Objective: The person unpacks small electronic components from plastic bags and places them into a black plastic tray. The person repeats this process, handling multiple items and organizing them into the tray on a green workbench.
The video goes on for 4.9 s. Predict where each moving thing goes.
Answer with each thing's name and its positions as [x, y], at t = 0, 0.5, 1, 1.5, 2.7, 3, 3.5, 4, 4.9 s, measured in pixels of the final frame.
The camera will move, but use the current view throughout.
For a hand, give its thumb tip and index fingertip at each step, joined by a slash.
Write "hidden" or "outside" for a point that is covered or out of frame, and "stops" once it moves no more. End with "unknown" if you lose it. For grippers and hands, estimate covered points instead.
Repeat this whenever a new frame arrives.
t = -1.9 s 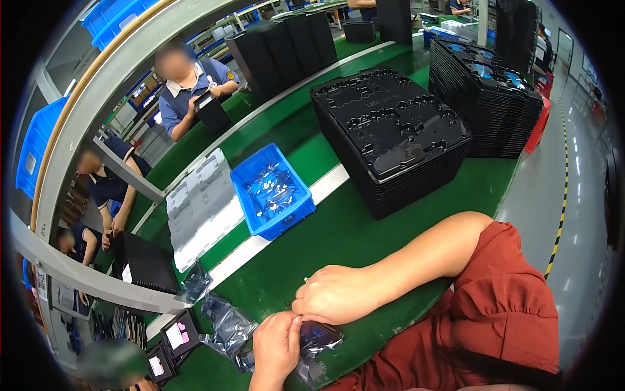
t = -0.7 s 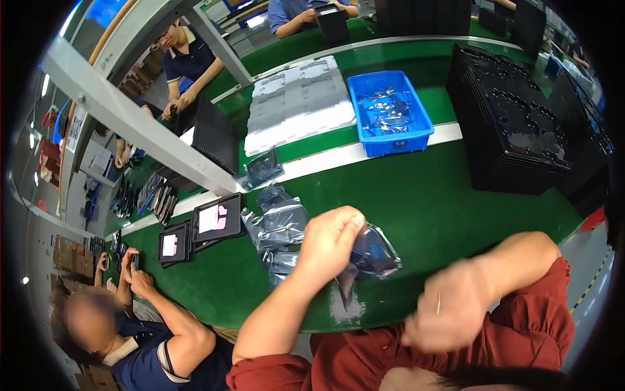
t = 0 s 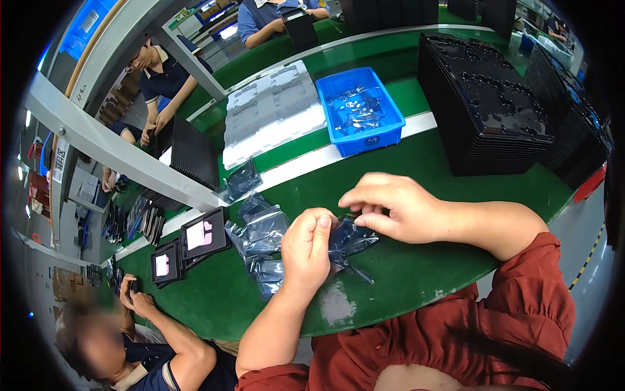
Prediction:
silver anti-static bag: [350, 241] [346, 238] [349, 243] [359, 243] [273, 228] hidden hidden hidden hidden
blue and black L-shaped component: [347, 238] [343, 235] [350, 237] [355, 209] [408, 196] stops
bunch of empty anti-static bags: [260, 238] [260, 238] [260, 238] [260, 238] [272, 251] [281, 245] [267, 229] [272, 197] [271, 205]
left hand: [326, 215]/[331, 222] [321, 212]/[326, 219] [332, 217]/[334, 221] [339, 218]/[342, 213] [294, 283]/[257, 229] [279, 280]/[266, 241] [252, 237]/[252, 211] [265, 214]/[251, 191] [262, 206]/[239, 173]
right hand: [361, 223]/[353, 216] [364, 222]/[363, 219] [369, 234]/[368, 230] [366, 194]/[369, 195] [379, 300]/[371, 292] [377, 299]/[371, 293] [374, 297]/[369, 290] [373, 296]/[367, 289] [371, 292]/[364, 288]

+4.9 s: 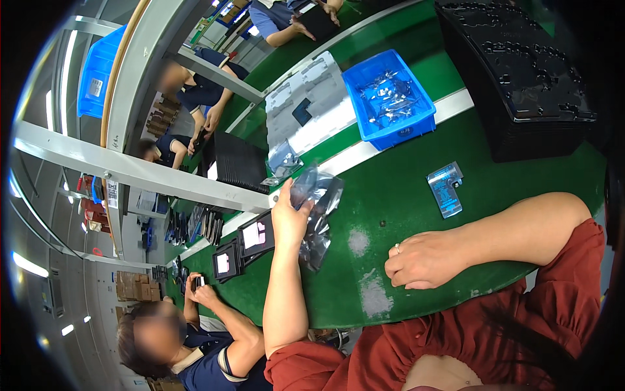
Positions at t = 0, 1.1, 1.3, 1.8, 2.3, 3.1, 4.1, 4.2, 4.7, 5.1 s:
bunch of empty anti-static bags: [316, 203] outside hidden hidden hidden hidden hidden hidden hidden hidden
silver anti-static bag: hidden hidden hidden hidden hidden hidden [222, 267] [221, 267] [199, 240] [389, 244]
blue and black L-shaped component: hidden hidden hidden hidden hidden hidden hidden hidden [198, 240] [389, 243]
left hand: [309, 205]/[283, 176] outside outside [197, 325]/[192, 319] outside/[181, 390] [218, 263]/[214, 258] [217, 270]/[216, 275] [216, 271]/[215, 276] [179, 244]/[179, 242] [373, 220]/[376, 214]
right hand: [410, 287]/[404, 283] [416, 285]/[406, 280] [409, 286]/[400, 281] [407, 284]/[399, 280] [409, 290]/[399, 283] [439, 313]/[395, 310] [432, 306]/[410, 306] [432, 306]/[409, 306] [434, 315]/[393, 309] [391, 232]/[391, 217]

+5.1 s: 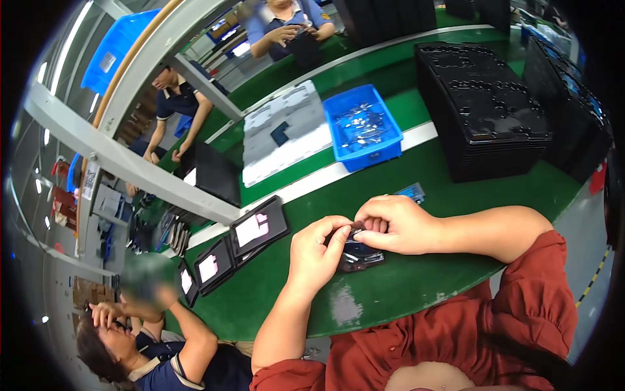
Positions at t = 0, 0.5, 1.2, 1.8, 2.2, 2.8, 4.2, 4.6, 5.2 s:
silver anti-static bag: [359, 251] [358, 264] [363, 281] [340, 255] [347, 246] [351, 244] [288, 228] [248, 222] [330, 237]
blue and black L-shaped component: [359, 250] [361, 264] [371, 278] [344, 256] [349, 244] [353, 241] [409, 203] stops
left hand: [345, 229]/[348, 223] [353, 242]/[351, 239] [371, 244]/[371, 253] [340, 217]/[341, 221] [333, 214]/[336, 220] [334, 215]/[337, 219] [264, 218]/[268, 204] [232, 223]/[227, 208] [315, 215]/[303, 198]
right hand: [362, 240]/[362, 227] [360, 242]/[365, 240] [373, 254]/[390, 247] [392, 303]/[400, 290] [372, 273]/[374, 266] [363, 229]/[358, 225] [400, 187]/[404, 186] [397, 305]/[372, 287] [408, 318]/[357, 311]

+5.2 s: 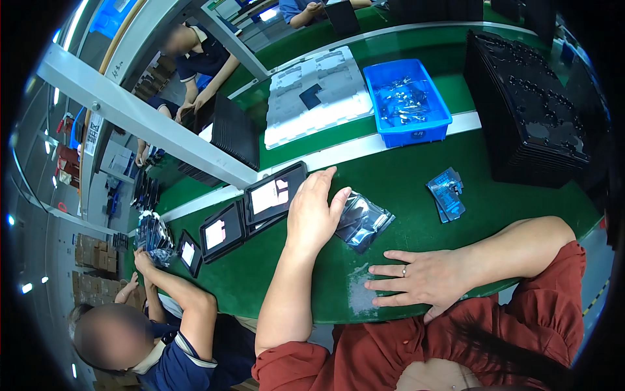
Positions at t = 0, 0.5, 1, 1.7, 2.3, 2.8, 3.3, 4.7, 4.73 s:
blue and black L-shaped component: [311, 96] [311, 96] [312, 103] [451, 192] [447, 197] stops
left hand: [344, 190]/[332, 170] [318, 121]/[309, 100] [321, 115]/[302, 96] [450, 222]/[444, 169] [423, 233]/[418, 178] [380, 220]/[370, 191] [365, 210]/[360, 185] [350, 190]/[353, 166] [340, 185]/[343, 161]
right hand: [424, 315]/[375, 301] [410, 320]/[370, 309] [398, 316]/[364, 308] [414, 319]/[366, 305] [418, 317]/[370, 304] [419, 310]/[376, 306] [414, 311]/[376, 307] stops

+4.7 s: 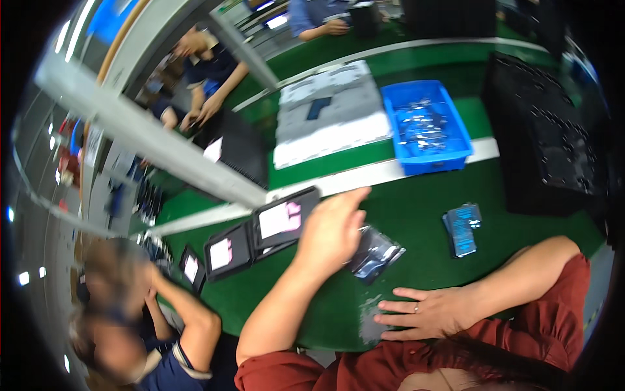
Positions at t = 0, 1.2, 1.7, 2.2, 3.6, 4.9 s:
blue and black L-shaped component: [318, 108] [328, 113] [429, 197] [469, 222] [557, 127] [515, 71]
left hand: [357, 213]/[361, 189] [333, 130]/[321, 102] [427, 230]/[428, 163] [453, 244]/[450, 202] [451, 335]/[461, 326] [454, 332]/[461, 326]
right hand: [421, 337]/[386, 336] [408, 344]/[389, 337] [420, 348]/[377, 338] [434, 346]/[428, 334] [564, 160]/[548, 89] [525, 88]/[504, 47]

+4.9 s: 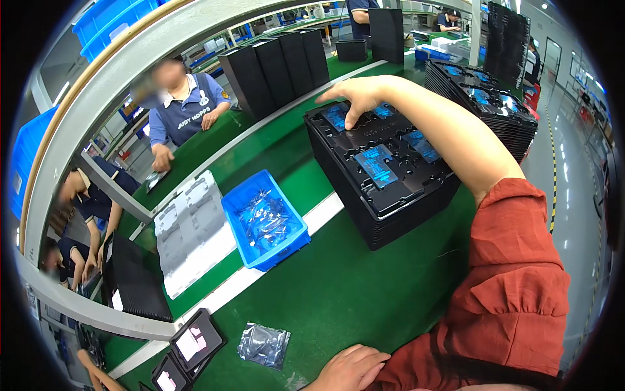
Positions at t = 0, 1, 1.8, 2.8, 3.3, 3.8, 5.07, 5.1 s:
blue and black L-shaped component: [337, 117] [339, 119] [332, 102] [443, 66] hidden hidden hidden hidden
black plastic tray: [383, 152] [383, 141] [388, 113] [482, 87] [490, 90] [490, 90] hidden hidden
left hand: [382, 366]/[386, 359] [384, 361]/[388, 351] [377, 359]/[381, 351] [375, 359]/[378, 351] outside outside/[355, 390] [312, 346]/[304, 343] [314, 348]/[306, 344]
right hand: [350, 127]/[321, 99] [441, 146]/[443, 132] [445, 102]/[436, 89] [515, 103]/[510, 98] [527, 97]/[527, 81] [354, 380]/[331, 380] [359, 377]/[335, 378] [359, 378]/[336, 378]

